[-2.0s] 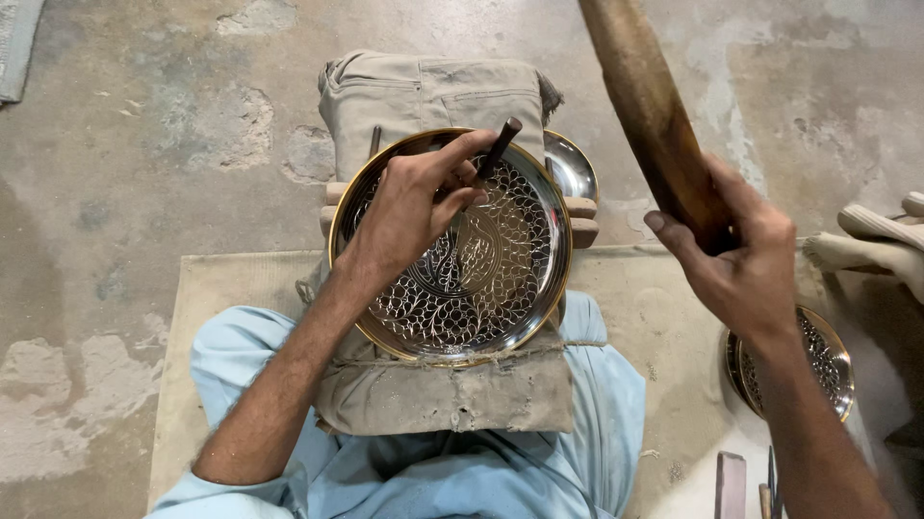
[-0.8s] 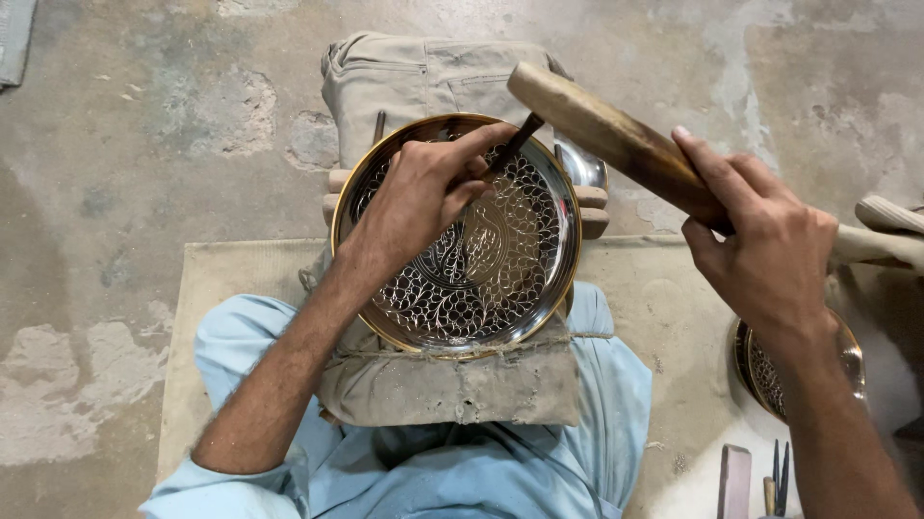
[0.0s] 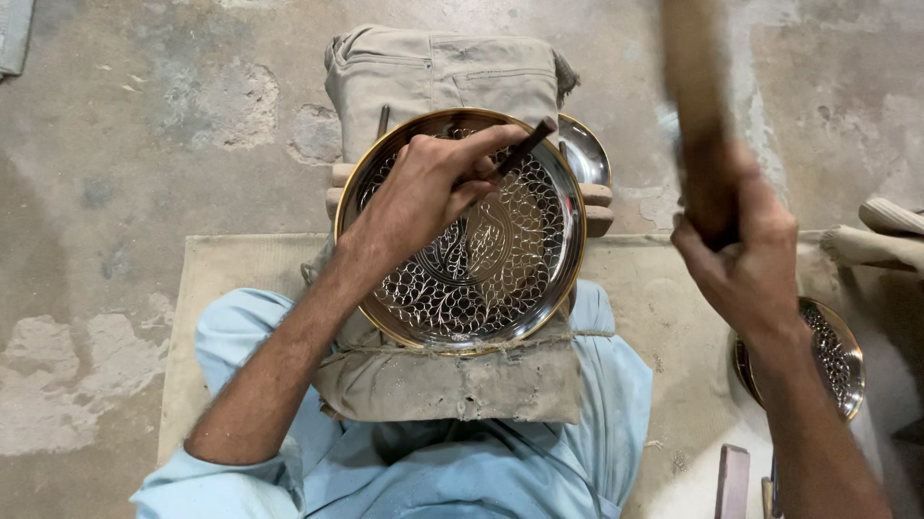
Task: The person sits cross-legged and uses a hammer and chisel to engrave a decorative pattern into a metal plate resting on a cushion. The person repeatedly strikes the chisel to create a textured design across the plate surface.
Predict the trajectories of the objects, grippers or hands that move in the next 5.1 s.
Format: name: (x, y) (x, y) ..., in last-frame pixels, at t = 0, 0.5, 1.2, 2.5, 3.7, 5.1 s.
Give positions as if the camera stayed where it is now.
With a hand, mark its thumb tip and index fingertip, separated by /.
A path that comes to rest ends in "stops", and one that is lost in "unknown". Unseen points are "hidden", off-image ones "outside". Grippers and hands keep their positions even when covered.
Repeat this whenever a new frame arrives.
wooden mallet stick: (703, 115) (646, 232) (638, 250) (659, 170) (651, 185) (639, 120)
dark steel chisel: (511, 160) (533, 196) (536, 195) (522, 170) (515, 175) (463, 154)
left hand: (489, 188)/(521, 128) (504, 205)/(559, 180) (506, 197)/(568, 169) (490, 187)/(535, 141) (490, 195)/(530, 148) (459, 173)/(459, 121)
right hand: (683, 229)/(697, 150) (630, 286)/(661, 244) (623, 298)/(656, 259) (669, 232)/(687, 167) (684, 232)/(703, 164) (686, 140)/(646, 59)

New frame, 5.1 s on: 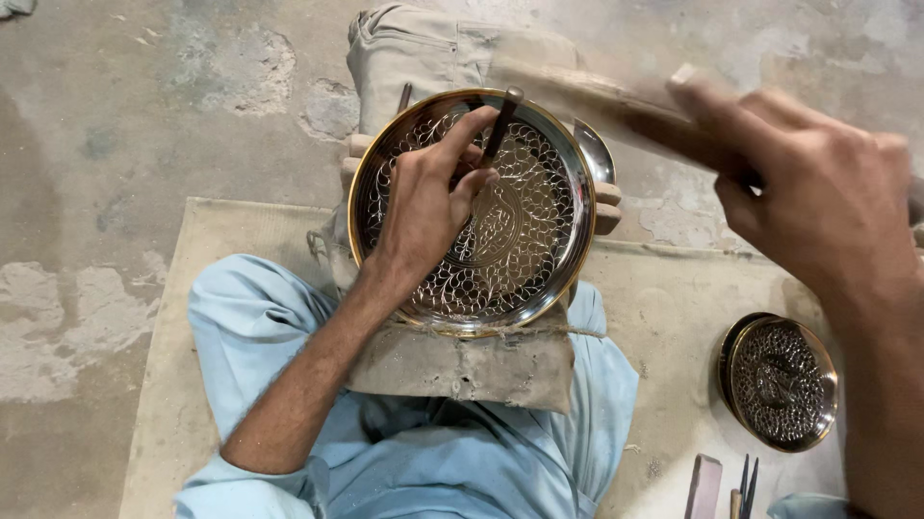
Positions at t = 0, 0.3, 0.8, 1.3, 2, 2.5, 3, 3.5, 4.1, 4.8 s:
wooden mallet stick: (679, 133) (678, 121) (666, 97) (689, 82) (689, 90) (674, 149) (672, 170) (698, 143) (710, 114) (694, 143)
dark steel chisel: (492, 146) (489, 148) (486, 150) (489, 154) (488, 157) (490, 161) (499, 168) (507, 136) (514, 141) (507, 137)
left hand: (485, 164)/(495, 112) (486, 168)/(494, 115) (487, 169)/(491, 122) (489, 176)/(490, 128) (490, 181)/(488, 131) (487, 179)/(494, 134) (490, 183)/(504, 137) (504, 155)/(516, 105) (505, 154)/(527, 109) (499, 154)/(513, 99)
right hand: (721, 158)/(697, 73) (723, 154)/(696, 72) (700, 144)/(688, 54) (705, 163)/(694, 68) (717, 162)/(695, 78) (706, 173)/(684, 90) (718, 218)/(697, 137) (705, 219)/(733, 144) (726, 186)/(727, 100) (721, 186)/(723, 100)

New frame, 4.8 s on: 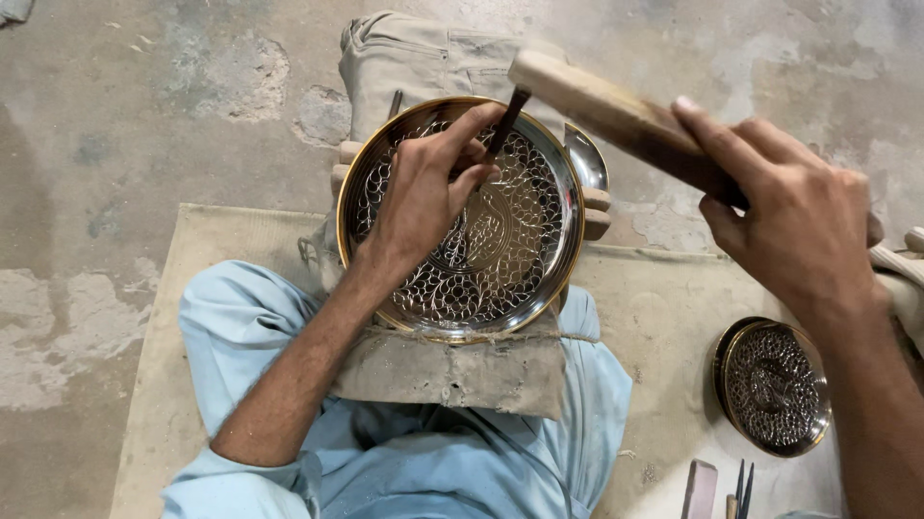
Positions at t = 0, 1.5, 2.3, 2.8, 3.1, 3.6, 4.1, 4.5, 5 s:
wooden mallet stick: (679, 148) (606, 43) (636, 89) (579, 64) (624, 53) (676, 103) (679, 139) (673, 134) (674, 103)
dark steel chisel: (495, 144) (439, 155) (428, 167) (430, 159) (446, 143) (479, 135) (496, 141) (472, 137) (478, 146)
left hand: (488, 161)/(500, 107) (454, 166)/(434, 134) (448, 165)/(423, 156) (451, 162)/(424, 145) (463, 155)/(437, 120) (473, 150)/(477, 107) (487, 159)/(503, 111) (476, 158)/(468, 100) (484, 164)/(473, 113)
right hand: (706, 191)/(704, 106) (656, 68)/(600, 18) (638, 69)/(555, 60) (633, 68)/(564, 49) (656, 75)/(608, 38) (707, 119)/(678, 56) (700, 178)/(697, 98) (691, 205)/(704, 116) (718, 144)/(710, 69)

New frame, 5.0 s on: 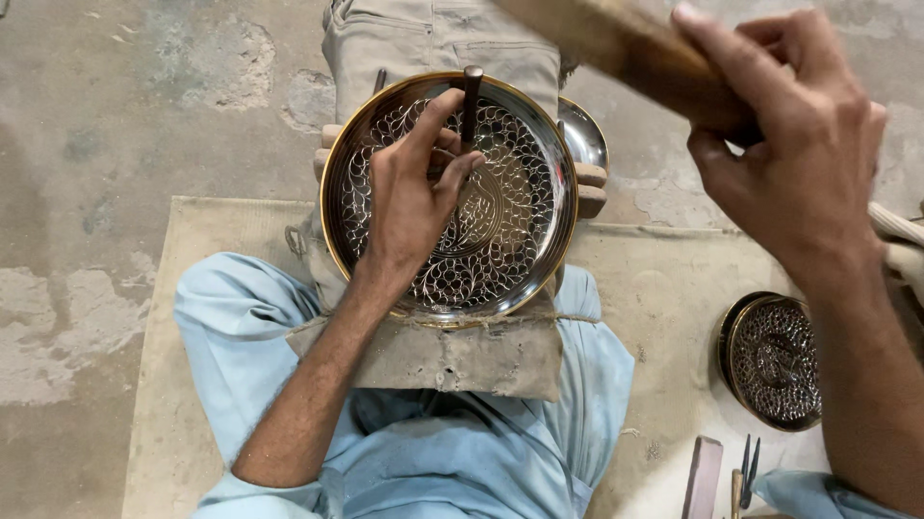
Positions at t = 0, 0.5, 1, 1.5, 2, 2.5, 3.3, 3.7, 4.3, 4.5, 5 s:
wooden mallet stick: (667, 72) (677, 81) (686, 105) (703, 108) (711, 98) (673, 126) (666, 132) (630, 152) (683, 148) (711, 135) (755, 259)
dark steel chisel: (468, 127) (478, 124) (500, 133) (508, 142) (513, 146) (518, 149) (514, 157) (514, 160) (514, 163) (509, 158) (479, 126)
left hand: (475, 145)/(460, 92) (479, 148)/(480, 95) (486, 161)/(505, 108) (492, 168)/(516, 114) (499, 175)/(523, 117) (498, 183)/(526, 122) (498, 187)/(526, 128) (495, 187)/(524, 136) (493, 191)/(522, 140) (486, 187)/(515, 133) (478, 159)/(481, 92)
right hand: (716, 114)/(704, 32) (716, 122)/(694, 28) (708, 150)/(706, 54) (690, 173)/(714, 108) (675, 197)/(693, 128) (671, 200)/(682, 141) (661, 203)/(683, 156) (657, 208)/(678, 147) (661, 223)/(671, 179) (654, 226)/(670, 172) (540, 331)/(560, 309)

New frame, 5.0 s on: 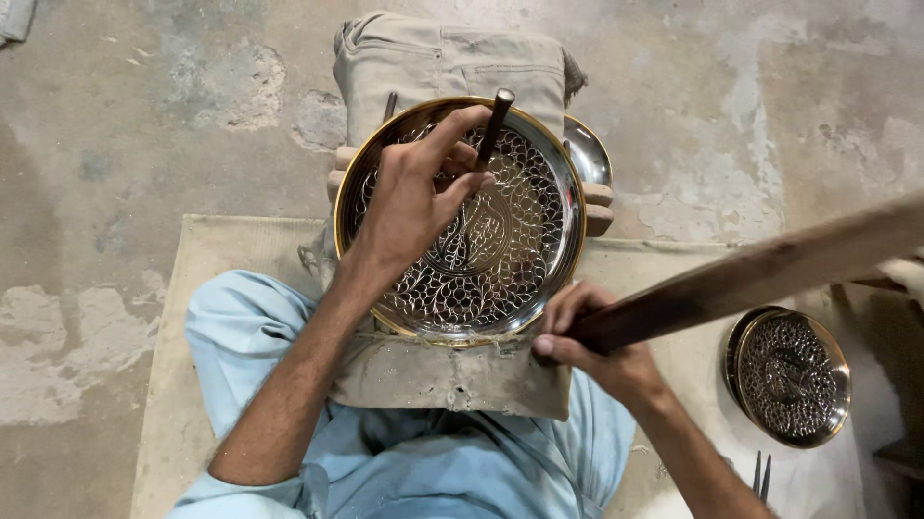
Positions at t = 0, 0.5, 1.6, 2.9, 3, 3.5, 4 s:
wooden mallet stick: (758, 274) (734, 135) (633, 102) (667, 115) (667, 120) (662, 145) (664, 163)
dark steel chisel: (487, 144) (499, 147) (497, 151) (504, 154) (516, 159) (521, 161) (523, 168)
left hand: (485, 176)/(488, 112) (484, 177)/(504, 122) (482, 176)/(501, 128) (490, 183)/(511, 128) (494, 193)/(522, 135) (499, 190)/(536, 133) (497, 189)/(541, 145)
right hand: (546, 344)/(566, 323) (645, 242)/(667, 209) (656, 174)/(679, 127) (659, 209)/(702, 136) (665, 214)/(705, 139) (669, 225)/(705, 149) (673, 238)/(704, 174)

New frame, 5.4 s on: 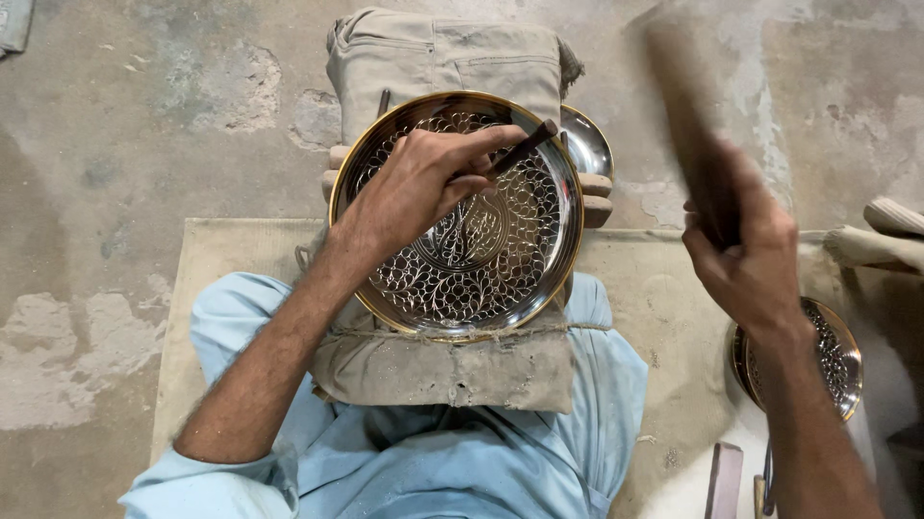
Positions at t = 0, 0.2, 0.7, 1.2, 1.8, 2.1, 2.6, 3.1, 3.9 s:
wooden mallet stick: (693, 137) (737, 115) (681, 151) (664, 147) (702, 96) (694, 98) (685, 81) (660, 130) (690, 66)
dark steel chisel: (510, 159) (508, 162) (506, 160) (501, 159) (496, 155) (494, 153) (487, 155) (467, 140) (463, 144)
left hand: (489, 189)/(522, 128) (487, 191)/(521, 133) (489, 189)/(518, 132) (489, 184)/(512, 128) (481, 179)/(500, 132) (478, 181)/(497, 128) (475, 182)/(488, 130) (474, 162)/(463, 106) (474, 166)/(454, 113)
right hand: (691, 218)/(717, 145) (692, 205)/(725, 137) (699, 205)/(711, 130) (699, 202)/(703, 132) (701, 196)/(709, 121) (695, 189)/(705, 111) (692, 173)/(687, 88) (703, 203)/(692, 115) (693, 128)/(680, 15)

